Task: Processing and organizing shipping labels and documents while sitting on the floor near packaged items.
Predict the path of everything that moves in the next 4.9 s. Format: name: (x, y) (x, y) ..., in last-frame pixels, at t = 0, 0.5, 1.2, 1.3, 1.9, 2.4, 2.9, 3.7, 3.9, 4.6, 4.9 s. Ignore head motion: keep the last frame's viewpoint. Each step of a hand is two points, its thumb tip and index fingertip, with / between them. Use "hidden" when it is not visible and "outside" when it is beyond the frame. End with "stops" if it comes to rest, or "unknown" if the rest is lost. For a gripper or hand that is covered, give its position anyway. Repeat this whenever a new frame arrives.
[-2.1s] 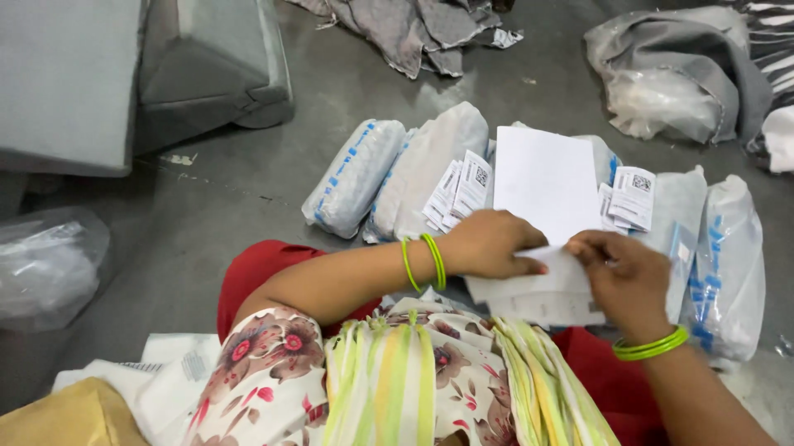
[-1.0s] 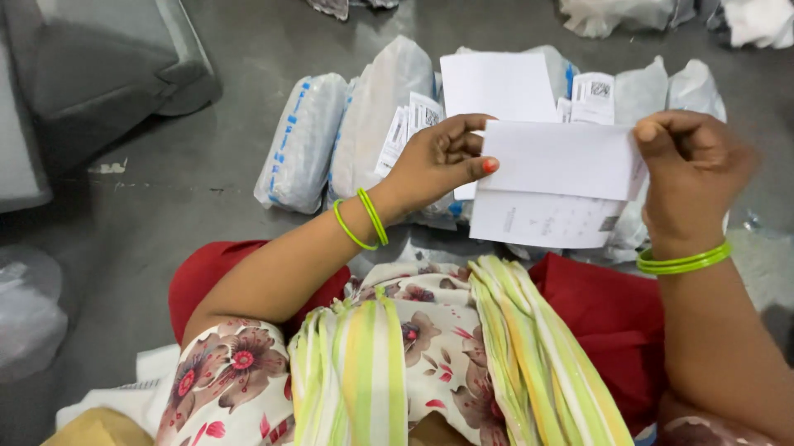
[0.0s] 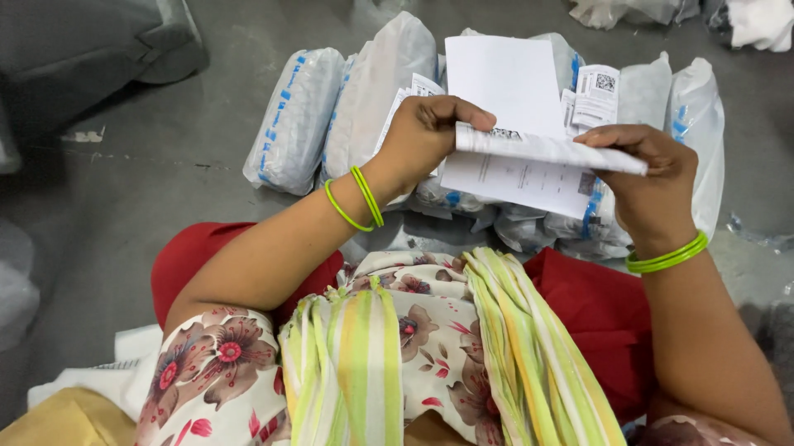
white printed shipping label sheet: (533, 161) (529, 172) (529, 183) (527, 193) (506, 154) (567, 195) (532, 234) (566, 78) (527, 91) (418, 122) (420, 127)
left hand: (474, 136)/(486, 125) (475, 122)/(484, 132) (491, 176)/(520, 165) (489, 194)/(529, 181) (416, 145)/(421, 138) (478, 164)/(485, 155) (474, 228)/(478, 220) (488, 182)/(496, 157) (486, 162)/(475, 164) (403, 148)/(388, 102) (411, 150)/(402, 103)
right hand: (590, 152)/(595, 139) (605, 158)/(593, 158) (544, 182)/(550, 161) (525, 197)/(530, 178) (622, 164)/(630, 161) (558, 188)/(567, 182) (506, 241)/(520, 238) (573, 165)/(563, 161) (549, 167)/(554, 164) (555, 155)/(554, 150) (530, 186)/(533, 170)

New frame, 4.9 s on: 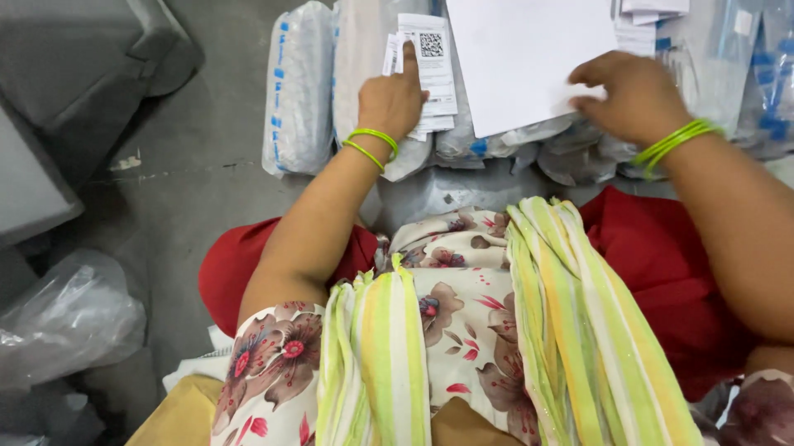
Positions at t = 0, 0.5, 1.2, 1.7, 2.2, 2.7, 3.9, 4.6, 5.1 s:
blank white paper sheet: (531, 52) (531, 52) (531, 52) (531, 52) (531, 52) (545, 47) (537, 52) (506, 49) (501, 57)
left hand: (427, 92)/(404, 39) (482, 123)/(496, 104) (489, 142)/(500, 117) (478, 142)/(489, 122) (479, 129)/(477, 127) (482, 108)/(480, 104) (493, 142)/(495, 103) (557, 113)/(555, 74) (553, 116)/(556, 79)
right hand: (576, 98)/(577, 77) (536, 125)/(527, 98) (551, 135)/(542, 111) (522, 133)/(519, 111) (551, 122)/(543, 88) (652, 101)/(657, 78) (616, 83)/(618, 84) (584, 94)/(579, 77) (573, 100)/(578, 76)

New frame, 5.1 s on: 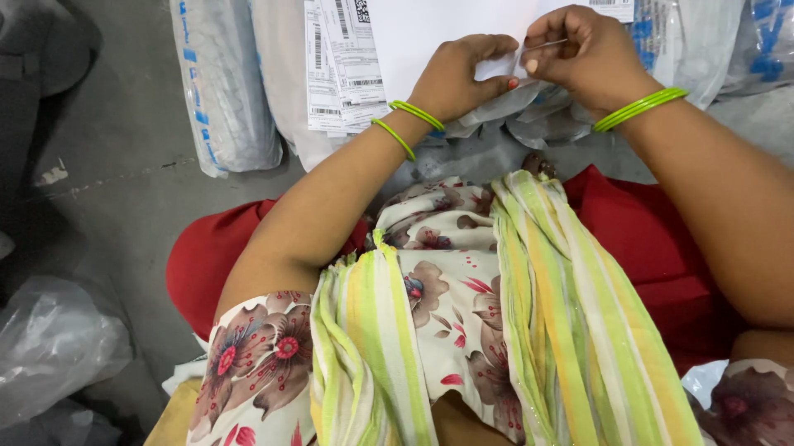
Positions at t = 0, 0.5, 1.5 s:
left hand: (513, 84)/(512, 43) (512, 82)/(511, 44) (500, 71)/(509, 56)

